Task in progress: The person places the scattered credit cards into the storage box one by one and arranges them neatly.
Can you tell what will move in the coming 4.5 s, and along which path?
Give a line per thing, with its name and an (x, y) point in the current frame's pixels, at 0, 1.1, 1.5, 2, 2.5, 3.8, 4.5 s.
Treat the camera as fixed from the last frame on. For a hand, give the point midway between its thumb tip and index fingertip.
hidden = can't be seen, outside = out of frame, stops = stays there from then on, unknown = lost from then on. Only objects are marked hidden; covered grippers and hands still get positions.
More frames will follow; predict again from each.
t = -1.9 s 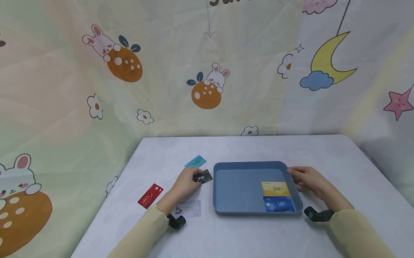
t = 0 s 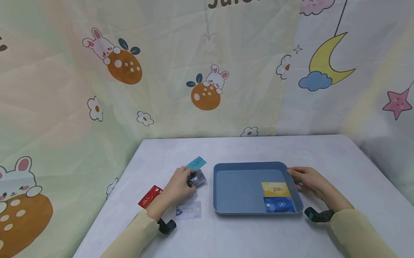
black VIP card: (197, 179) (212, 171) (215, 171) (218, 171) (223, 171) (245, 169) (251, 171)
left hand: (197, 180) (212, 174) (214, 174) (218, 174) (223, 173) (246, 174) (252, 175)

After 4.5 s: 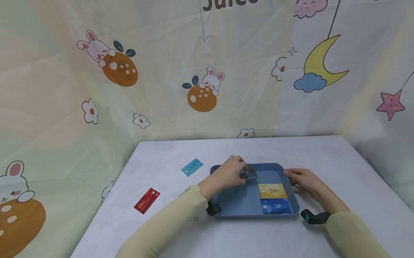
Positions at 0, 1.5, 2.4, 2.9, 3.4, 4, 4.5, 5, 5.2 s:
black VIP card: (247, 173) (261, 178) (271, 177) (273, 178) (273, 177) (267, 177) stops
left hand: (249, 176) (259, 182) (268, 187) (270, 187) (270, 186) (256, 182) (247, 180) (239, 178) (237, 177)

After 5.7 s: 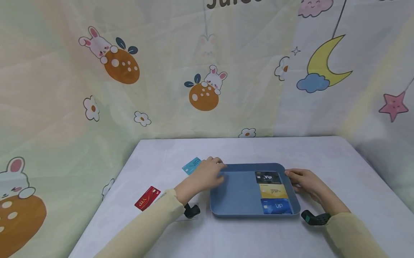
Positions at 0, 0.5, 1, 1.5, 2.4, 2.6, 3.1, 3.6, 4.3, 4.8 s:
red VIP card: (148, 199) (148, 199) (148, 199) (148, 198) (149, 198) (149, 197) (150, 195) (153, 194) (163, 189) (169, 185)
left hand: (226, 172) (211, 172) (194, 173) (173, 180) (150, 192) (148, 194) (150, 199) (153, 198) (163, 192) (171, 189)

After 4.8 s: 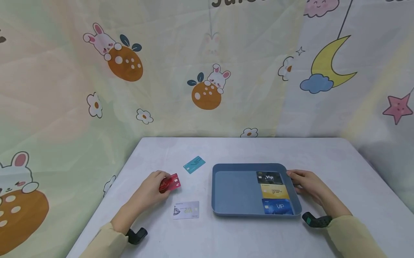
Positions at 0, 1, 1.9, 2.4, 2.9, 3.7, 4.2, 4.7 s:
red VIP card: (170, 183) (199, 178) (215, 180) (211, 176) (207, 172) (216, 174) (221, 178) (222, 184)
left hand: (172, 187) (201, 180) (218, 180) (214, 172) (207, 169) (210, 170) (213, 173) (215, 178)

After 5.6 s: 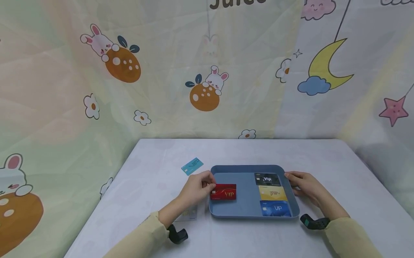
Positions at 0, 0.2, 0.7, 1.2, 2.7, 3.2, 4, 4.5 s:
red VIP card: (223, 192) (224, 194) (224, 199) (225, 201) (226, 206) stops
left hand: (217, 186) (217, 188) (219, 192) (219, 193) (221, 200) stops

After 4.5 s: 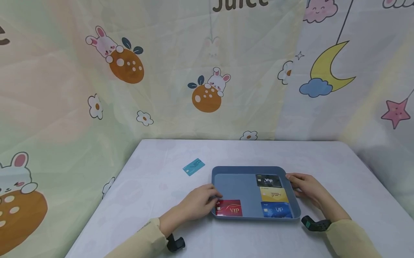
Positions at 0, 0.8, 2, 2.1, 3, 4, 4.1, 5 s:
silver-white VIP card: (191, 215) (191, 215) (191, 215) (191, 215) (188, 212) (186, 219) (186, 219) (195, 203)
left hand: (222, 201) (214, 192) (199, 205) (198, 206) (191, 213) (197, 208) (197, 212) (193, 193)

